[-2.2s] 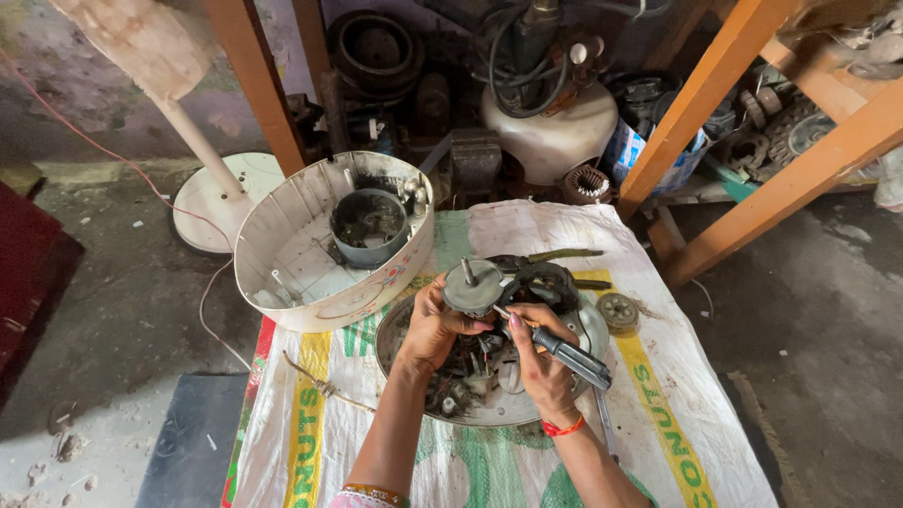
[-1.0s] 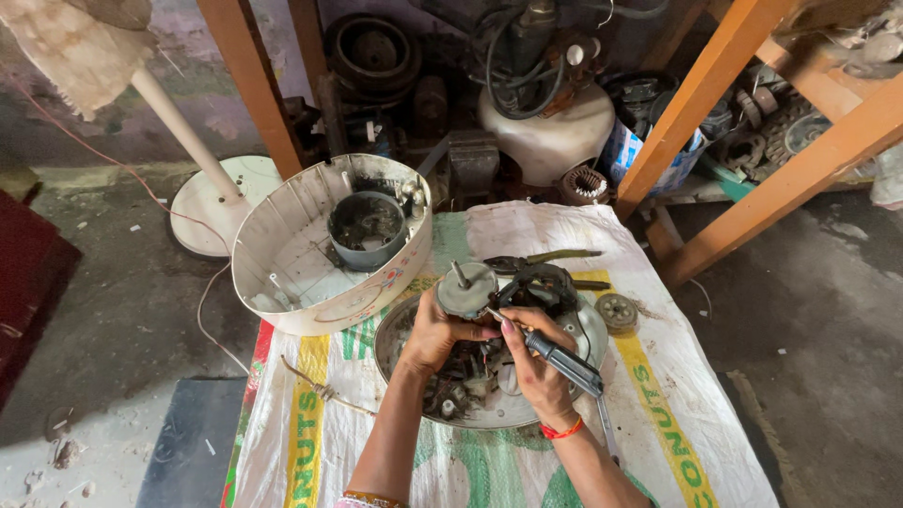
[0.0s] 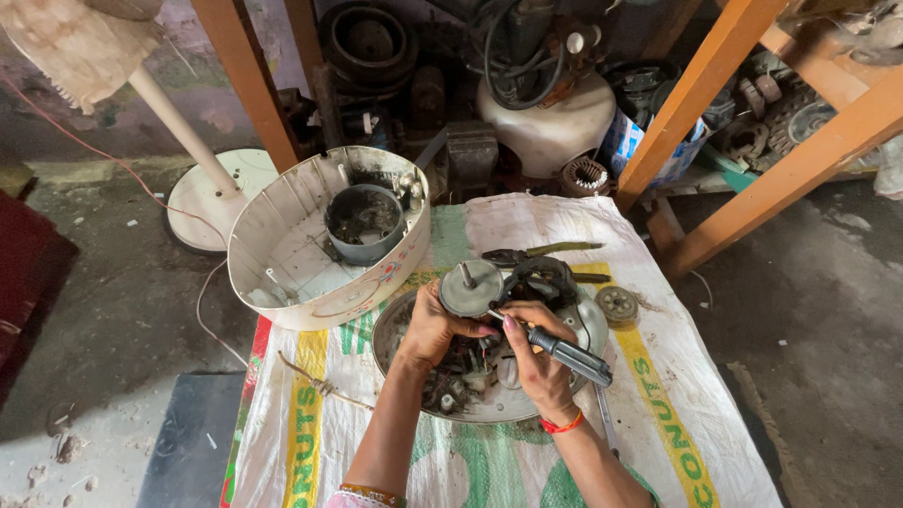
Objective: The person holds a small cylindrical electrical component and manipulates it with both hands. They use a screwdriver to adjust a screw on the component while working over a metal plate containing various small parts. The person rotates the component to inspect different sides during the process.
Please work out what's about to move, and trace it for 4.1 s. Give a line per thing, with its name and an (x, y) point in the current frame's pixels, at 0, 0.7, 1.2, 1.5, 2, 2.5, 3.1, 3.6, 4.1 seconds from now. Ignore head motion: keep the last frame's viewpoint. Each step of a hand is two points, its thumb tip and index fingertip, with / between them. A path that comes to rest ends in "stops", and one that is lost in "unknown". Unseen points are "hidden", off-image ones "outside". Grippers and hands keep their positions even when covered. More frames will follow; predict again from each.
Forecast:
black-handled screwdriver: (557, 349) (558, 348) (549, 355) (540, 362) (542, 362) (541, 362) (532, 372) (552, 355) (550, 352)
right hand: (510, 317)/(506, 313) (510, 316)/(508, 313) (503, 320)/(504, 314) (495, 324)/(498, 314) (497, 324)/(498, 316) (495, 325)/(496, 315) (490, 334)/(494, 323) (502, 325)/(500, 310) (498, 330)/(496, 320)

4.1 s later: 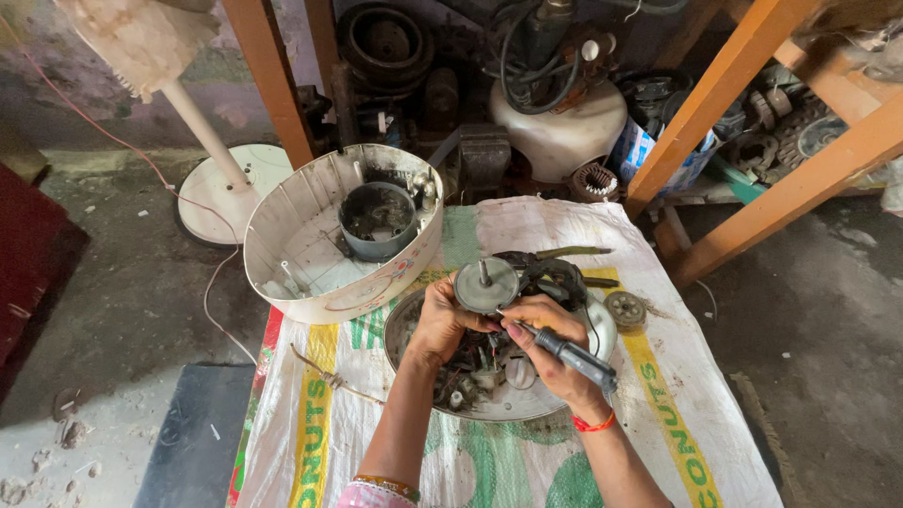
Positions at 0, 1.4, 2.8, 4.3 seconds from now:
black-handled screwdriver: (563, 350) (563, 327) stops

